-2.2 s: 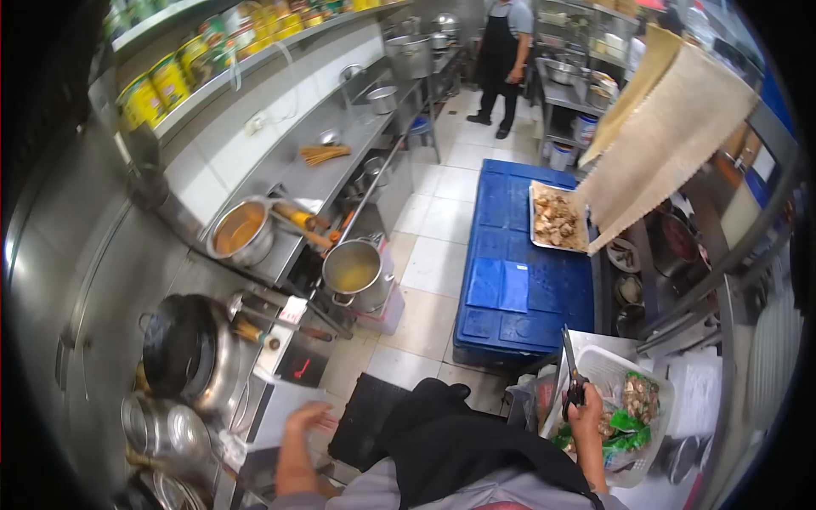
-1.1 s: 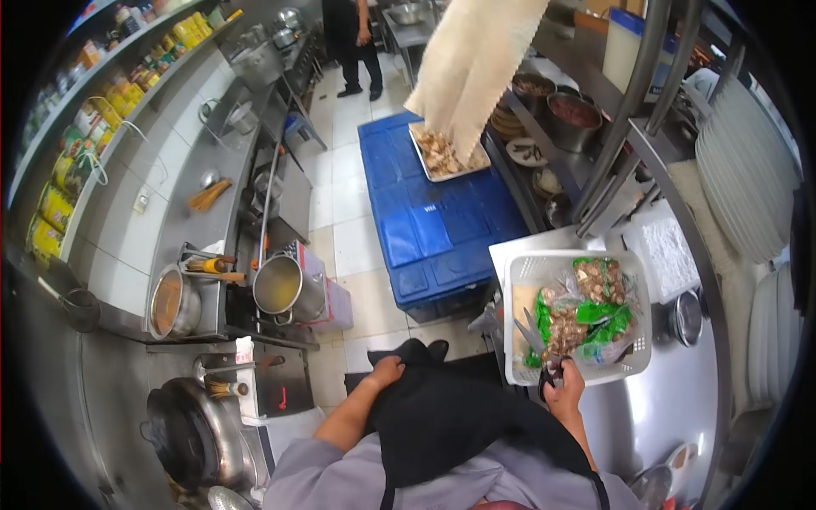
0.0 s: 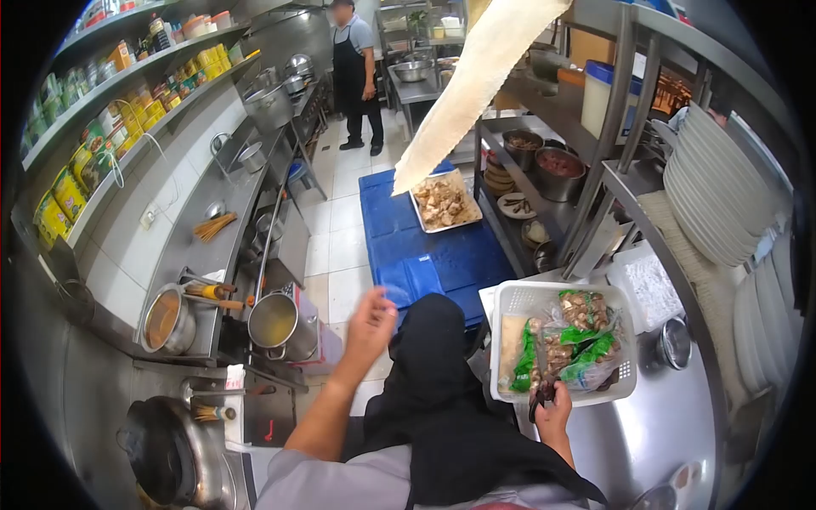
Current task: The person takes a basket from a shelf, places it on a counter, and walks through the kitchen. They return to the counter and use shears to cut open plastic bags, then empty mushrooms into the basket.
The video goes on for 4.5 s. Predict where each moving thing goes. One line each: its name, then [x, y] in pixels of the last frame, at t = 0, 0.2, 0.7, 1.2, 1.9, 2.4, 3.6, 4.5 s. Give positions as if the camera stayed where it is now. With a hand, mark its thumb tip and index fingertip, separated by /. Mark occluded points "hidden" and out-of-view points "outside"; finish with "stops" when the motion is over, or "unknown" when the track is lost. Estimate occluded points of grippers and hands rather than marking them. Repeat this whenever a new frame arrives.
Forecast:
black-handled kitchen shears: [542, 379] [569, 386] [582, 394] [586, 397] [588, 386] [609, 382] [604, 345] [614, 329]
green and clear mushroom packet: [542, 357] [542, 357] [542, 357] [542, 357] [544, 332] [552, 336] [561, 336] [561, 315]
left hand: [391, 314]/[384, 290] [480, 344]/[473, 322] [506, 322]/[504, 301] [524, 339]/[535, 320] [555, 366]/[557, 358] [574, 328]/[571, 337] [557, 348]/[565, 328] [536, 303]/[539, 300]
right hand: [535, 394]/[548, 385] [548, 394]/[565, 388] [558, 409]/[572, 405] [567, 405]/[572, 405] [569, 399]/[573, 401] [590, 388]/[597, 391] [582, 359]/[600, 342] [588, 329]/[594, 323]

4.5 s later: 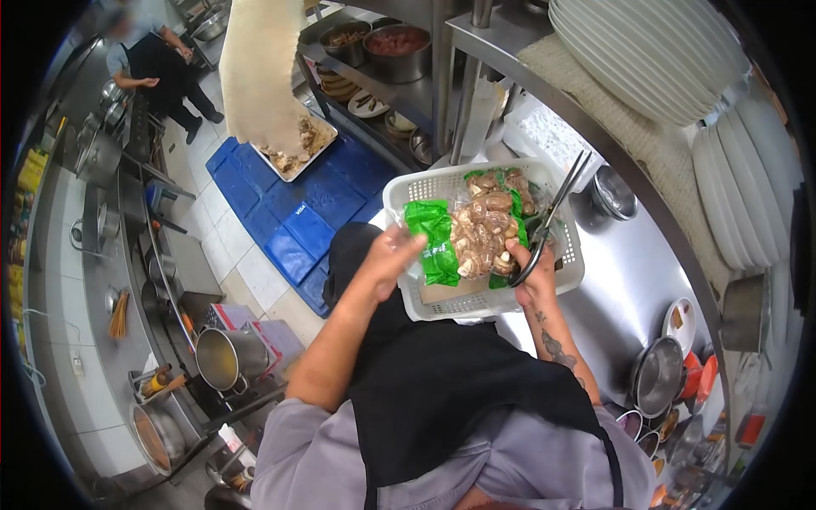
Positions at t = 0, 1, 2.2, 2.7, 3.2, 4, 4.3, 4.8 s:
black-handled kitchen shears: [542, 229] [517, 283] [512, 266] [498, 283] [513, 288] [496, 281] [489, 275] [462, 280]
green and clear mushroom packet: [467, 237] [422, 220] [404, 236] [433, 244] [411, 242] [404, 228] [408, 218] [390, 205]
left hand: [426, 240]/[431, 230] [419, 191]/[419, 190] [381, 217]/[376, 234] [425, 228]/[418, 234] [391, 200]/[394, 207] [397, 227]/[395, 225] [395, 210]/[396, 211] [363, 186]/[373, 186]
right hand: [509, 242]/[513, 229] [508, 302]/[524, 291] [494, 291]/[502, 278] [489, 308]/[492, 304] [506, 310]/[502, 311] [495, 302]/[488, 309] [494, 301]/[486, 307] [477, 296]/[469, 315]

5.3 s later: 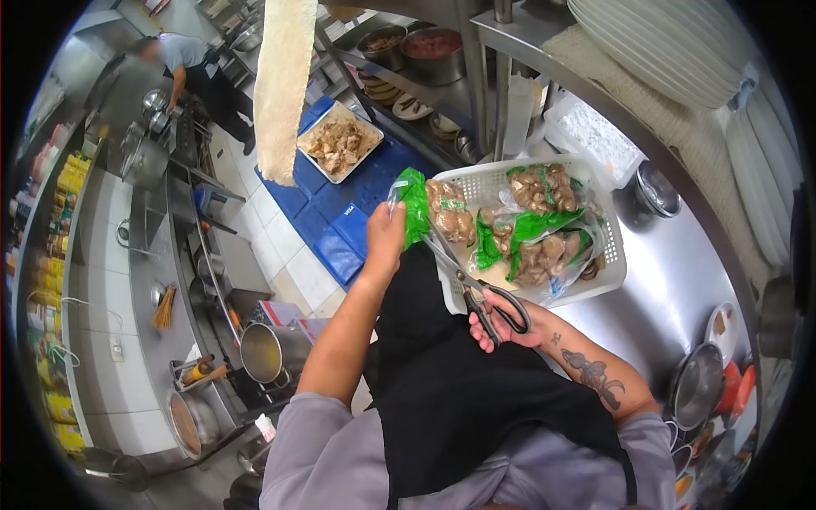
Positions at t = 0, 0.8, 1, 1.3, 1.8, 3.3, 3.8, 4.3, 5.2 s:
black-handled kitchen shears: [468, 284] [452, 284] [449, 284] [445, 286] [452, 283] [492, 275] [447, 253] [500, 197] [481, 226]
green and clear mushroom packet: [432, 209] [435, 217] [434, 218] [434, 221] [438, 224] [452, 241] [447, 237] [453, 251] [480, 268]
left hand: [400, 203]/[404, 209] [402, 221]/[409, 229] [400, 222]/[409, 232] [400, 226]/[410, 234] [405, 233]/[414, 239] [425, 251]/[422, 255] [428, 260]/[431, 252] [427, 246]/[433, 248] [473, 271]/[466, 269]
right hand: [487, 289]/[473, 323] [461, 297]/[451, 322] [457, 298]/[449, 322] [454, 304]/[450, 326] [456, 294]/[446, 323] [507, 281]/[501, 333] [461, 253]/[450, 297] [495, 242]/[506, 239] [487, 265]/[493, 255]

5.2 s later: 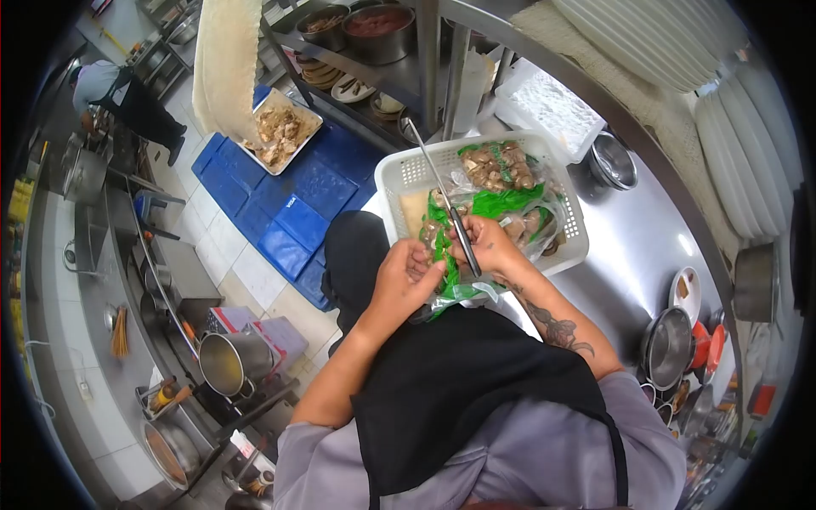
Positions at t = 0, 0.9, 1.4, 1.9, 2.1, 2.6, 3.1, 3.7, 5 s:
black-handled kitchen shears: [453, 214] [484, 216] [488, 225] [566, 238] [631, 274] [614, 315] [660, 299] stops
green and clear mushroom packet: [442, 255] [453, 259] [460, 259] [470, 253] [481, 257] [481, 254] [469, 247] [444, 230] [443, 239]
bunch of plastic mushroom bags: [510, 194] [510, 194] [510, 194] [510, 194] [510, 194] [510, 194] [510, 194] [495, 200] [652, 315]
single brown mushroom: hidden hidden [458, 256] [459, 257] [466, 262] [471, 271] [457, 266] [417, 233] [412, 225]
left hand: [436, 259]/[428, 258] [452, 276]/[452, 240] [456, 263]/[458, 243] [462, 269]/[462, 243] [469, 274]/[471, 250] [473, 283]/[477, 260] [461, 275]/[461, 254] [428, 242]/[424, 223] [425, 229]/[417, 212]
right hand: [448, 252]/[453, 240] [457, 252]/[461, 239] [474, 262]/[481, 251] [501, 268]/[513, 258] [574, 289]/[585, 287] [594, 335]/[604, 333] [592, 265]/[611, 242] [519, 230]/[506, 203] [706, 336]/[702, 325]

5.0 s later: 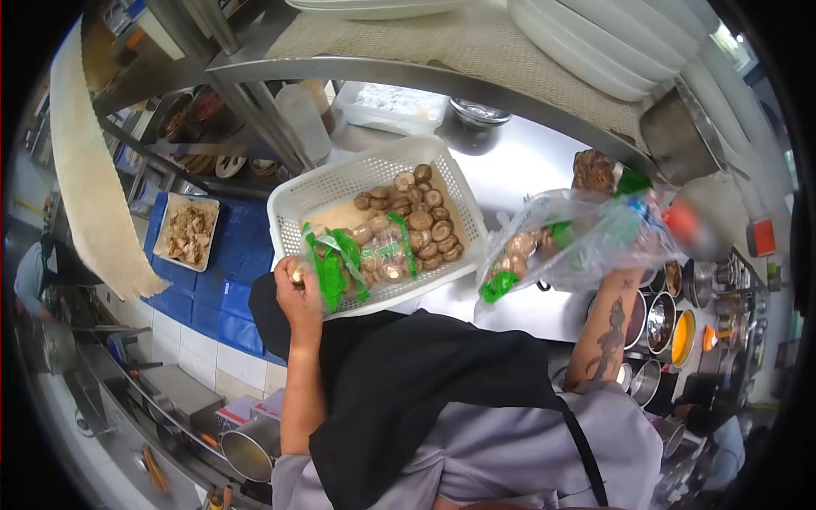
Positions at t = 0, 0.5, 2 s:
green and clear mushroom packet: [329, 268] [321, 266] [291, 246]
green and clear mushroom packet: [381, 249] [381, 249] [537, 159]
bunch of plastic mushroom bags: [580, 229] [524, 212] [515, 224]
single brown mushroom: [296, 270] [286, 267] [257, 243]
left hand: [308, 269]/[296, 257] [297, 263]/[284, 253] [264, 232]/[257, 227]
right hand: [651, 221]/[640, 212] [535, 229]/[533, 215] [550, 162]/[558, 167]

